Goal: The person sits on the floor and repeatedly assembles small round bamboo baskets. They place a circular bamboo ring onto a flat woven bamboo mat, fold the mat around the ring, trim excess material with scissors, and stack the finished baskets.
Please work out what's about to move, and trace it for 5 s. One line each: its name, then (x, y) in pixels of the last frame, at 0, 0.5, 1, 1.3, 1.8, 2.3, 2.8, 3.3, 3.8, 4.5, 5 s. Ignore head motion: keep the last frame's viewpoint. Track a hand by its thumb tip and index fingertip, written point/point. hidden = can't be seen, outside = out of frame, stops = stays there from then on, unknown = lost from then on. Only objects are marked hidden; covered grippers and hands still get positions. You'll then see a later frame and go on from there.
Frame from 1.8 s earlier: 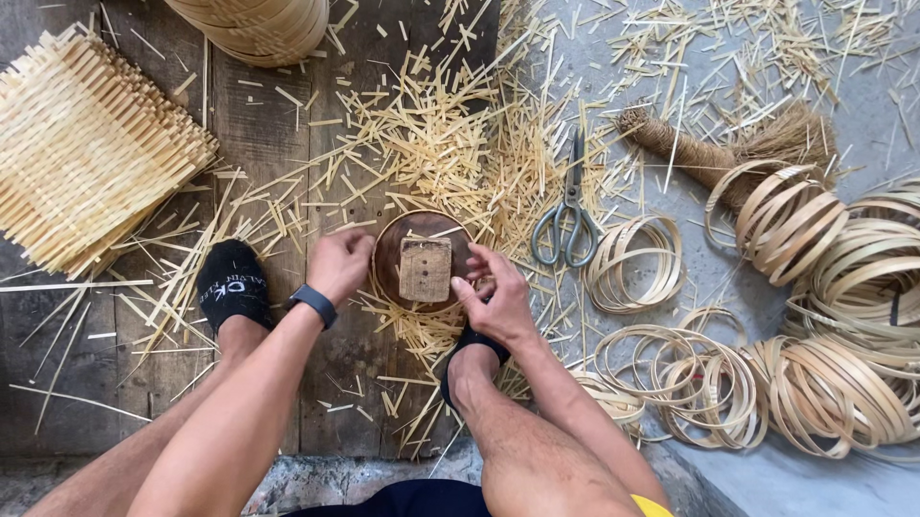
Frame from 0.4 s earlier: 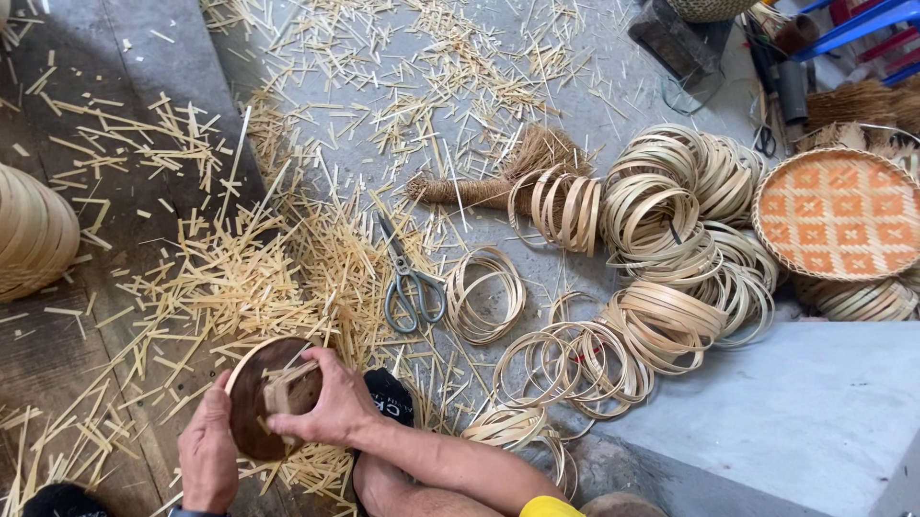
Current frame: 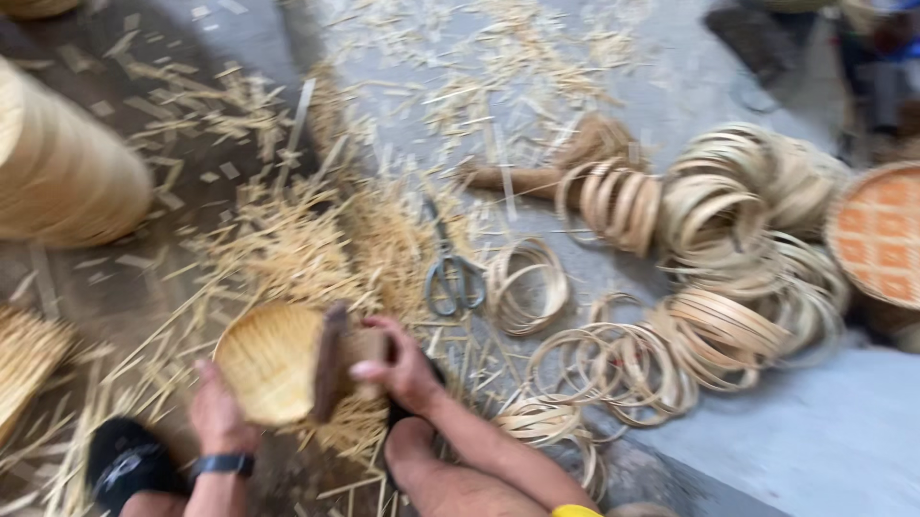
round wooden mold with block handle: (345, 360) (366, 393) (363, 393) (361, 395) (357, 389) (286, 368) (267, 357) (267, 357) hidden hidden hidden
small round bamboo basket: (270, 363) (253, 341) (159, 235) outside outside outside stops
woven bamboo mat (basket body): (22, 362) (22, 362) (22, 362) (22, 362) (22, 362) (22, 362) outside outside (259, 362) (264, 339) (263, 348)
left hand: (202, 365)/(228, 364) (242, 406)/(234, 373) (143, 332)/(168, 309) outside outside (226, 352)/(236, 341) outside outside (275, 431)/(266, 398) (198, 370)/(157, 357) (159, 351)/(120, 347)
right hand: (358, 374)/(360, 324) (381, 400)/(365, 362) (373, 401)/(363, 364) (371, 402)/(363, 362) (368, 397)/(363, 359) (323, 336)/(298, 337) (343, 368)/(338, 364) (342, 356)/(335, 356) (328, 344)/(327, 332) (456, 272)/(465, 257) (540, 234)/(537, 230)

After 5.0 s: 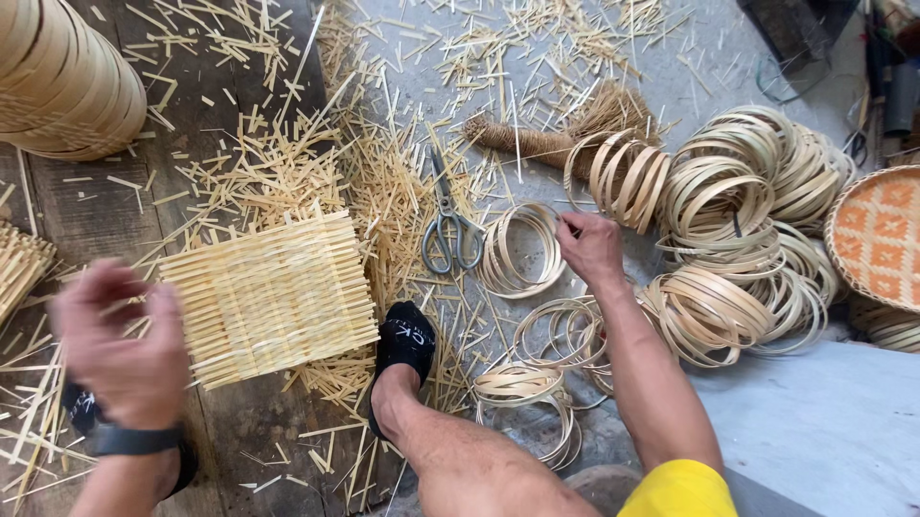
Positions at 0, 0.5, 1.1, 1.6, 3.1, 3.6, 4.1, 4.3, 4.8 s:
thin bamboo ring: (523, 248) (402, 256) (344, 434) (353, 429) (270, 317) (289, 297) (288, 291) (291, 289) (295, 288)
left hand: (176, 287)/(140, 277) (410, 326)/(417, 306) (275, 337)/(278, 315) (213, 289)/(254, 376) (159, 292)/(178, 294) (227, 309)/(217, 294) (234, 303)/(222, 293) stops
right hand: (559, 225)/(557, 221) (473, 271)/(486, 218) (324, 356)/(308, 330) (270, 375)/(283, 363) (344, 269)/(338, 265) (342, 276)/(342, 264) (340, 269)/(342, 258) stops

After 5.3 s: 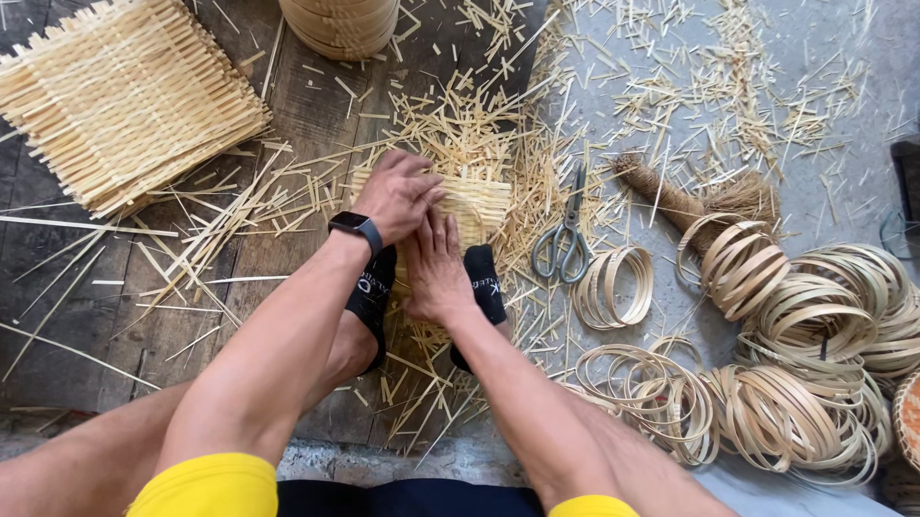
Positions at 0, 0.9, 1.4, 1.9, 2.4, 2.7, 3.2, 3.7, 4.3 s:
woven bamboo mat (basket body): (438, 223) (433, 232) (475, 211) (458, 251) (456, 235) (448, 242) stops
thin bamboo ring: (436, 237) (431, 243) (464, 205) hidden hidden hidden hidden hidden hidden
metal scissors: (565, 236) (565, 236) (565, 236) (564, 241) (584, 277) (524, 275) (507, 252) (500, 246) (507, 247)
left hand: (431, 187)/(431, 177) (433, 179)/(433, 189) (464, 222)/(456, 188) (449, 287)/(423, 234) (453, 279)/(466, 208) (448, 284)/(447, 216) (439, 289)/(465, 228) (460, 299)/(474, 247) (438, 296)/(457, 224)
right hand: (405, 292)/(418, 213) (450, 179)/(457, 217) (637, 219)/(643, 235) (545, 271)/(573, 258) (558, 297)/(571, 294) (519, 292)/(549, 283) (519, 266)/(539, 262) (519, 259)/(533, 253) (527, 254)/(537, 253)

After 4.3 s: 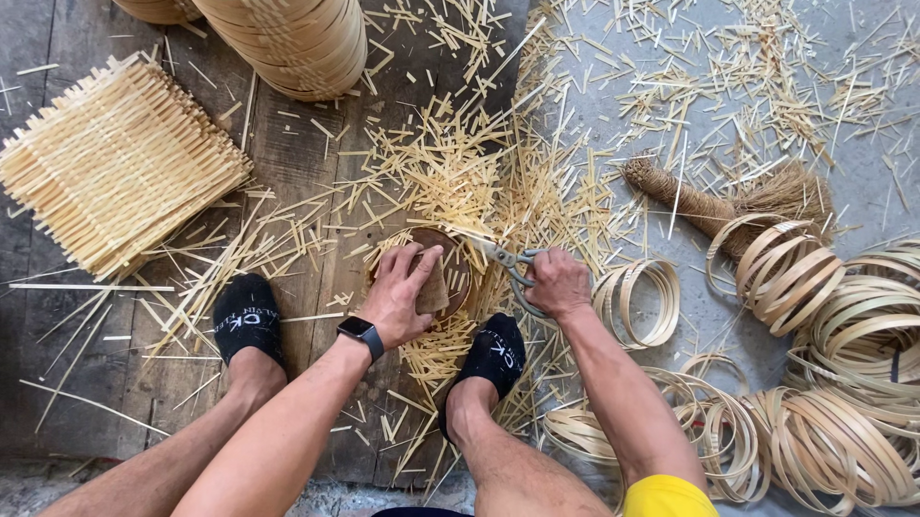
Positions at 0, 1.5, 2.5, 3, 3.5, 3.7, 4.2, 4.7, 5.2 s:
round wooden mold with block handle: (427, 276) (427, 286) (421, 283) (420, 291) (428, 289) (424, 290) (436, 293) (431, 296) (426, 283)
woven bamboo mat (basket body): (427, 276) (426, 283) (422, 281) (421, 289) (428, 289) (425, 289) (436, 291) (430, 299) (427, 287)
metal scissors: (509, 261) (499, 271) (511, 267) (498, 266) (572, 252) (564, 260) stops
left hand: (427, 320)/(439, 247) (427, 321)/(439, 260) (451, 318)/(446, 262) (431, 332)/(453, 286) (422, 257)/(392, 242) (416, 240)/(405, 235) (439, 240)/(431, 237) (393, 292)/(384, 284) (398, 306)/(405, 305)
right hand: (531, 268)/(542, 266) (523, 282)/(532, 273) (532, 268)/(542, 266) (518, 271)/(533, 268) (543, 279)/(578, 273) (504, 285)/(510, 279) (474, 276)/(478, 280) (475, 303)/(476, 303) (472, 310)/(470, 309)

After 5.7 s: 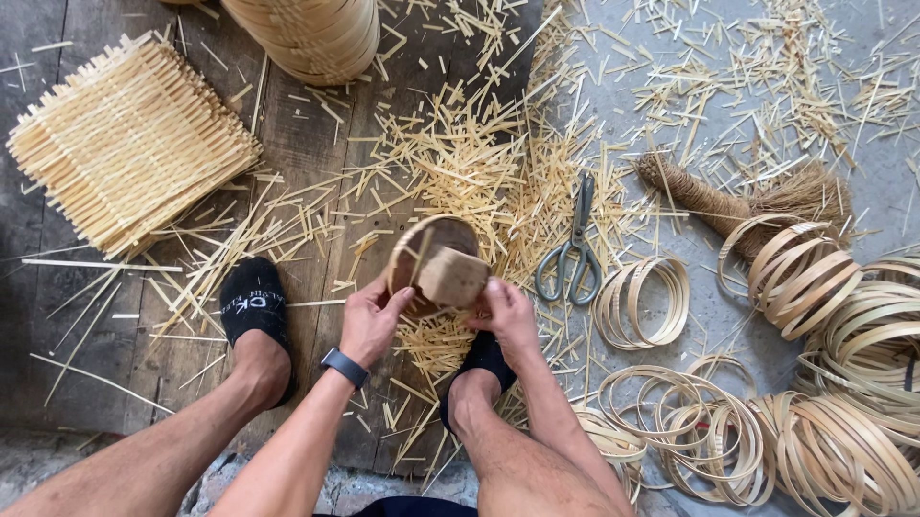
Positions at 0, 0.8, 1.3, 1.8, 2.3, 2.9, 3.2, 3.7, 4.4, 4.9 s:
round wooden mold with block handle: (443, 270) (479, 300) (471, 319) (464, 329) (464, 325) (420, 280) (415, 269) (415, 269) (415, 269) hidden
woven bamboo mat (basket body): (428, 264) (393, 250) (385, 248) outside outside outside stops
square woven bamboo mat: (132, 142) (132, 142) (132, 142) (132, 142) (132, 142) (132, 142) (132, 142) (115, 129) (126, 78) (405, 271)
left hand: (410, 295)/(408, 272) (341, 224)/(361, 240) (361, 300)/(382, 264) (268, 11)/(295, 14) outside (388, 250)/(389, 240) (252, 192)/(236, 164) (156, 186)/(129, 173) (183, 185)/(189, 160) (406, 332)/(411, 299)
right hand: (483, 290)/(476, 287) (505, 320)/(489, 280) (501, 339)/(488, 297) (492, 346)/(482, 302) (492, 343)/(482, 304) (477, 268)/(447, 268) (467, 290)/(463, 284) (476, 296)/(467, 294) (484, 290)/(474, 286) (464, 280)/(468, 266)

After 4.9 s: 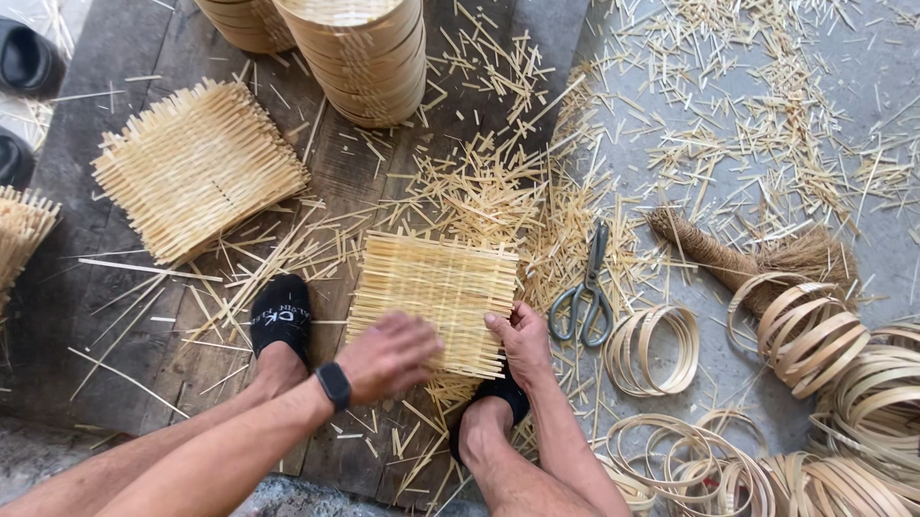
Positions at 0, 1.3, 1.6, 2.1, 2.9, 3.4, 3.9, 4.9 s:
square woven bamboo mat: (433, 303) (461, 296) stops
thin bamboo ring: hidden (690, 362) (623, 343) (554, 462) (504, 335) (487, 329) (462, 283) (464, 280)
left hand: (427, 362)/(436, 331) (389, 235)/(356, 205) (546, 298)/(554, 260) (534, 300)/(536, 354) (436, 227)/(447, 254) (454, 237)/(449, 264) (416, 259)/(414, 253) (419, 267)/(413, 257)
right hand: (487, 317)/(491, 305) (697, 379)/(701, 377) (710, 396)/(697, 386) (546, 378)/(557, 361) (624, 293)/(582, 295) (574, 284)/(561, 309) (513, 283)/(519, 274) (515, 283)/(520, 274)

